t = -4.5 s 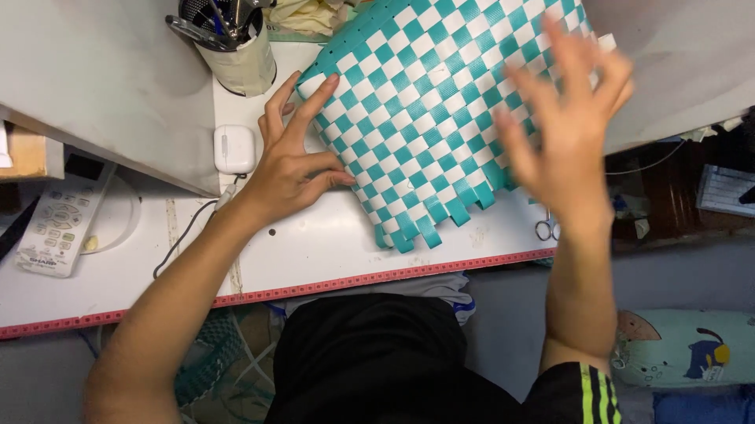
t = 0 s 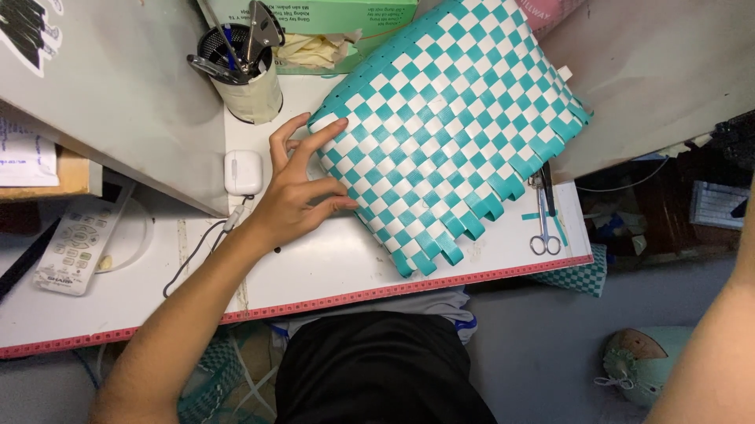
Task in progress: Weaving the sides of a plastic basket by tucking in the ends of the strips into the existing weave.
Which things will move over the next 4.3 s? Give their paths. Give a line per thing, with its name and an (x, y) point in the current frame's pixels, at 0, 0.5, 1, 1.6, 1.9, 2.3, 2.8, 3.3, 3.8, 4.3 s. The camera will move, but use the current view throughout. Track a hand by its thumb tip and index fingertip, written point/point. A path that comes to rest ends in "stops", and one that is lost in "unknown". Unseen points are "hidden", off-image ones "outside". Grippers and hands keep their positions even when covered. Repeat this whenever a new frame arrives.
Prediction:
teal and white woven plastic basket: (448, 132) (450, 131) (451, 132) (461, 124) (450, 129) (447, 140) (465, 146) (470, 152) stops
left hand: (360, 200)/(341, 196) (360, 201)/(341, 196) (364, 201)/(346, 200) (423, 215)/(393, 218) (445, 248)/(419, 250) (511, 267)/(488, 257) (517, 267)/(501, 240) (451, 207)/(480, 185) (452, 199)/(486, 180) (458, 205)/(482, 184)

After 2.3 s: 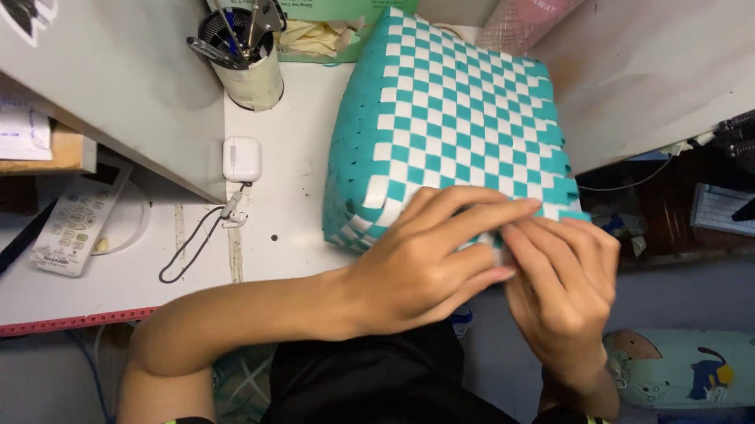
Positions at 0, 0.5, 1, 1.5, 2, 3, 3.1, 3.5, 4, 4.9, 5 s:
teal and white woven plastic basket: (451, 139) (468, 145) (473, 151) (482, 148) (479, 150) (482, 146) (483, 145) (475, 150) (470, 154) (462, 156) (462, 158)
left hand: (511, 269)/(488, 258) (517, 269)/(501, 242) (452, 207)/(482, 186) (454, 199)/(489, 181) (459, 205)/(484, 184) (468, 204)/(483, 182) (466, 203)/(483, 182) (451, 202)/(479, 180) (439, 205)/(469, 178) (439, 206)/(466, 183) (440, 206)/(467, 184)
right hand: (510, 242)/(503, 227) (500, 259)/(492, 252) (501, 233)/(513, 254) (531, 241)/(537, 256) (525, 240)/(536, 256) (496, 252)/(533, 223) (520, 245)/(572, 198) (584, 245)/(558, 215) (566, 264)/(536, 233) (557, 268)/(527, 259) (553, 272)/(533, 265)

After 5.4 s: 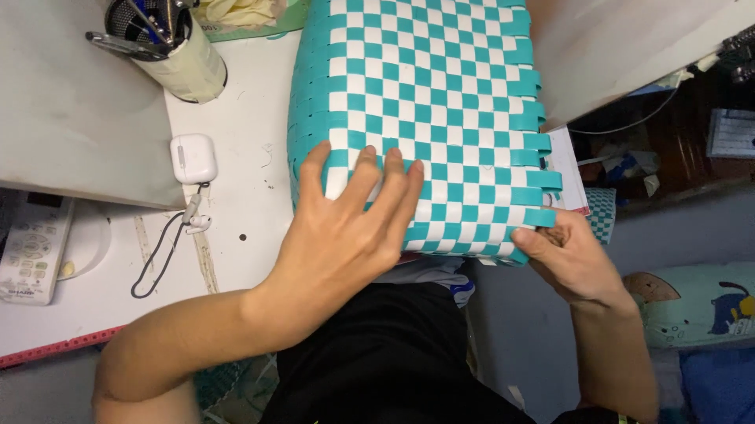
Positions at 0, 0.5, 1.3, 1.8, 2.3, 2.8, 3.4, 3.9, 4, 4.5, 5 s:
left hand: (392, 196)/(417, 164) (387, 226)/(370, 242) (380, 227)/(391, 236) (390, 216)/(397, 213) (383, 211)/(397, 212) (369, 215)/(401, 211) (368, 210)/(393, 217) (372, 215)/(391, 216) stops
right hand: (514, 233)/(496, 226) (488, 224)/(484, 222) (400, 239)/(402, 226) (412, 228)/(419, 235) (415, 228)/(422, 235) (412, 228)/(422, 233) (547, 217)/(551, 222) (516, 239)/(546, 249) (511, 241)/(539, 250) (487, 237)/(484, 225) (503, 246)/(528, 261)

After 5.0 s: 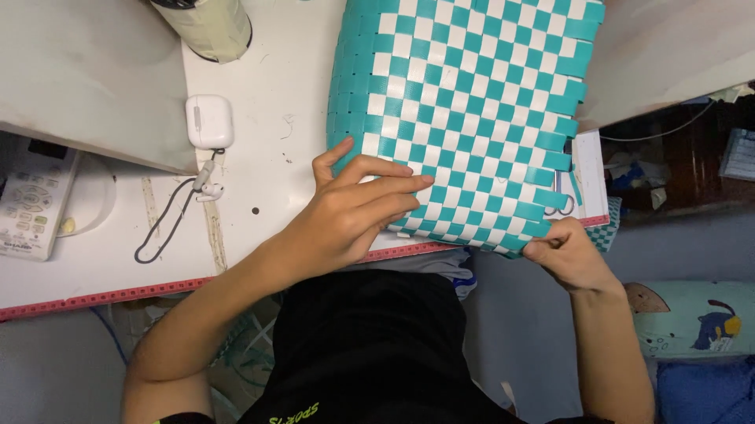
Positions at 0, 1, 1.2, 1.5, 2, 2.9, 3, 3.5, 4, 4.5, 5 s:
teal and white woven plastic basket: (460, 120) (461, 122) (459, 121) (457, 123) (459, 121) (454, 122) (454, 121) (454, 121) (447, 130) (354, 86) (301, 99)
left hand: (402, 207)/(419, 210) (421, 220)/(419, 221) (417, 227)/(424, 222) (417, 222)/(430, 211) (416, 225)/(427, 208) (404, 223)/(418, 208) (403, 224)/(416, 208) (394, 223)/(408, 208) (317, 191)/(325, 181) (268, 199)/(260, 166) (318, 251)/(297, 168)
right hand: (524, 246)/(546, 264) (507, 235)/(541, 263) (509, 241)/(513, 248) (516, 246)/(507, 214) (503, 239)/(494, 211) (525, 239)/(497, 223) (524, 238)/(499, 229) (491, 266)/(486, 250) (449, 312)/(467, 286) (337, 307)/(313, 289) (333, 250)/(407, 169)

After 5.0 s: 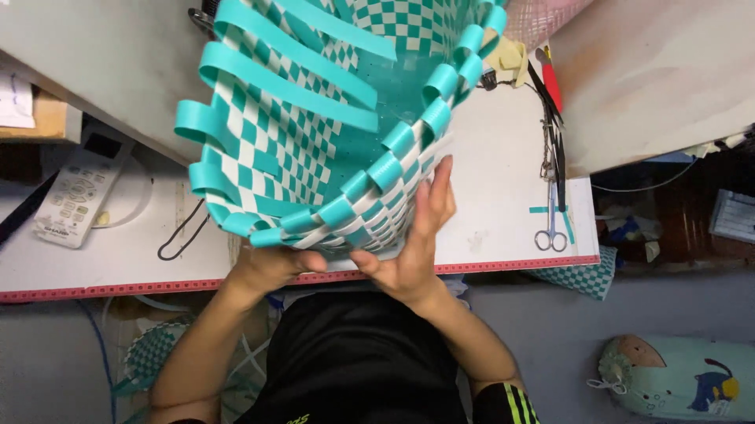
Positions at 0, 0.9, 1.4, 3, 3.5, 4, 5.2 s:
teal and white woven plastic basket: (336, 124) (453, 123) (443, 125) (373, 102) (392, 107) (408, 185) (404, 200)
left hand: (334, 258)/(322, 184) (287, 153)/(267, 88) (297, 183)/(248, 74) (310, 229)/(199, 155) (317, 222)/(288, 204) (260, 217)/(265, 169) (262, 277)/(260, 265)
right hand: (350, 254)/(421, 186) (498, 226)/(546, 203) (487, 204)/(517, 188) outside unknown

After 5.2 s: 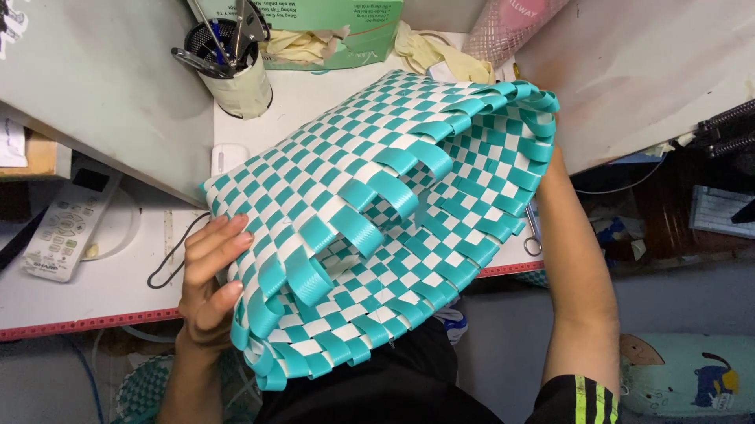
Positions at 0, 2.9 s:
teal and white woven plastic basket: (377, 218) (396, 208)
left hand: (245, 300)/(241, 289) (333, 292)/(336, 300)
right hand: (504, 95)/(511, 100) outside

